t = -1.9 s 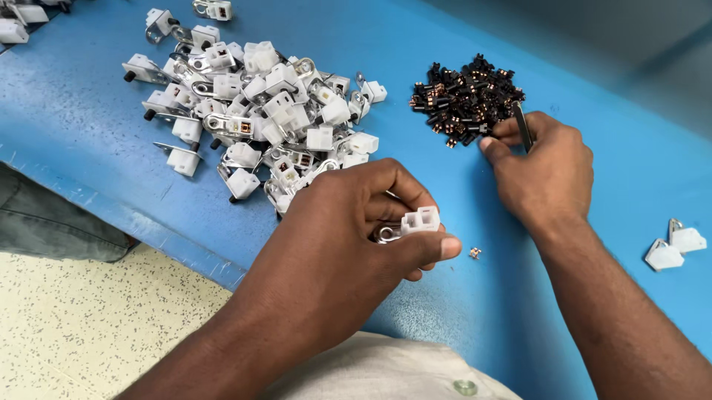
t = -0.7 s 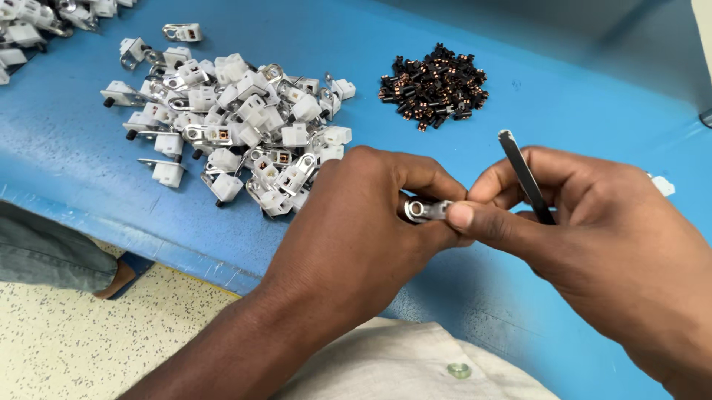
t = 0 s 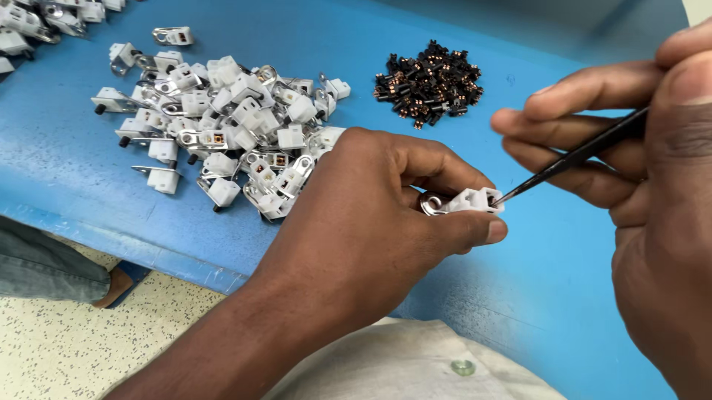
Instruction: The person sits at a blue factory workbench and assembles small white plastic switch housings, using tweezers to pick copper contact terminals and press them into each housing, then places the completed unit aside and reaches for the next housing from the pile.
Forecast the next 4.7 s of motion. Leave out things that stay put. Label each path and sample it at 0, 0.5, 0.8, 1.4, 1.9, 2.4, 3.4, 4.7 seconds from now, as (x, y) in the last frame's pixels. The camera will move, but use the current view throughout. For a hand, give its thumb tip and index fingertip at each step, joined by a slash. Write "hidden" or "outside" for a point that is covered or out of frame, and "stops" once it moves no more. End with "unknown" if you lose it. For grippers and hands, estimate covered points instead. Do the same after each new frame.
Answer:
black tweezers: (578, 154) (625, 181) (673, 206) (498, 208) (467, 93) (472, 99) (571, 174) (575, 170)
white switch housing with metal bracket: (473, 202) (454, 211) (255, 49) hidden hidden hidden hidden hidden
white switch housing with metal bracket: hidden hidden (637, 198) (436, 231) (414, 210) (434, 220) (429, 211) (443, 190)
black plunger with copper contact: hidden hidden hidden hidden hidden hidden (501, 172) (471, 179)
left hand: (500, 235)/(483, 220) (471, 221)/(456, 207) (276, 66)/(280, 42) (447, 248)/(451, 219) (423, 229)/(420, 212) (454, 242)/(448, 219) (458, 232)/(448, 204) (476, 203)/(463, 185)
right hand: outside/(626, 69) (690, 159)/(652, 156) (630, 201)/(657, 209) (467, 229)/(471, 237) (445, 110)/(446, 91) (448, 120)/(453, 99) (512, 185)/(513, 179) (491, 201)/(503, 183)

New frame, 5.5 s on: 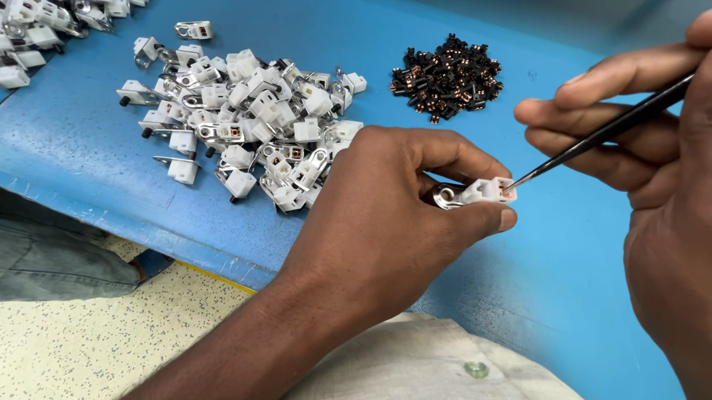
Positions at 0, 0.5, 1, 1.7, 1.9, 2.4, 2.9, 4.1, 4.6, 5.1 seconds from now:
black tweezers: (606, 132) (622, 149) outside (476, 125) (467, 87) (451, 96) (445, 102) (571, 185) (585, 203) (590, 124)
white switch housing with metal bracket: hidden hidden (685, 174) (427, 221) (436, 229) (437, 231) (438, 243) (448, 193) (448, 190) (473, 185)
black plunger with copper contact: hidden hidden hidden hidden hidden hidden (432, 126) (475, 186) (465, 187) (493, 180)
left hand: (511, 218)/(504, 201) (505, 221)/(496, 203) (270, 58)/(262, 54) (426, 206)/(430, 217) (438, 244)/(437, 239) (445, 243)/(440, 239) (449, 262)/(437, 251) (472, 213)/(460, 205) (472, 213)/(463, 198) (497, 207)/(487, 196)
right hand: outside/(649, 61) (697, 119)/(626, 120) (664, 161)/(667, 164) (450, 144)/(459, 175) (426, 118)/(455, 122) (432, 120)/(440, 107) (439, 133)/(439, 120) (494, 197)/(498, 180) (564, 159)/(537, 168) (646, 68)/(586, 76)

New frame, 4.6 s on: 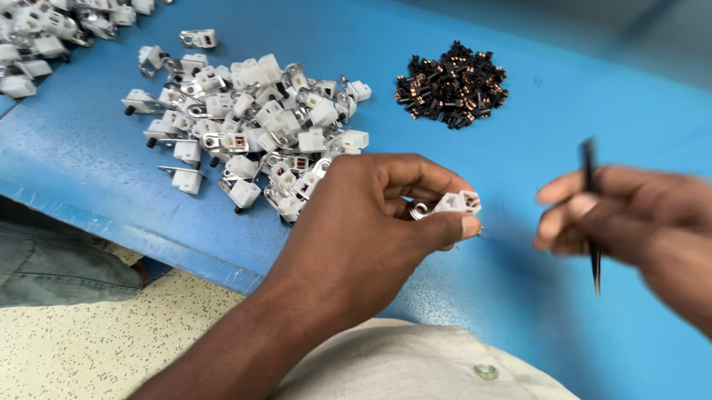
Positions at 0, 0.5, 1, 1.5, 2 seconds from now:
black tweezers: (592, 214) (601, 144) (617, 162) (582, 217) (519, 223)
white switch housing with metal bracket: (455, 204) (481, 202) (480, 206) (263, 71) hidden
black plunger with copper contact: (472, 201) (501, 197) hidden hidden hidden
left hand: (479, 228)/(470, 212) (505, 224)/(494, 211) (492, 219)/(486, 207) (245, 58)/(240, 52) (358, 146)/(363, 111)
right hand: (571, 170)/(543, 178) (660, 90)/(596, 94) (699, 120)/(640, 108) (571, 225)/(559, 225) (492, 260)/(502, 229)

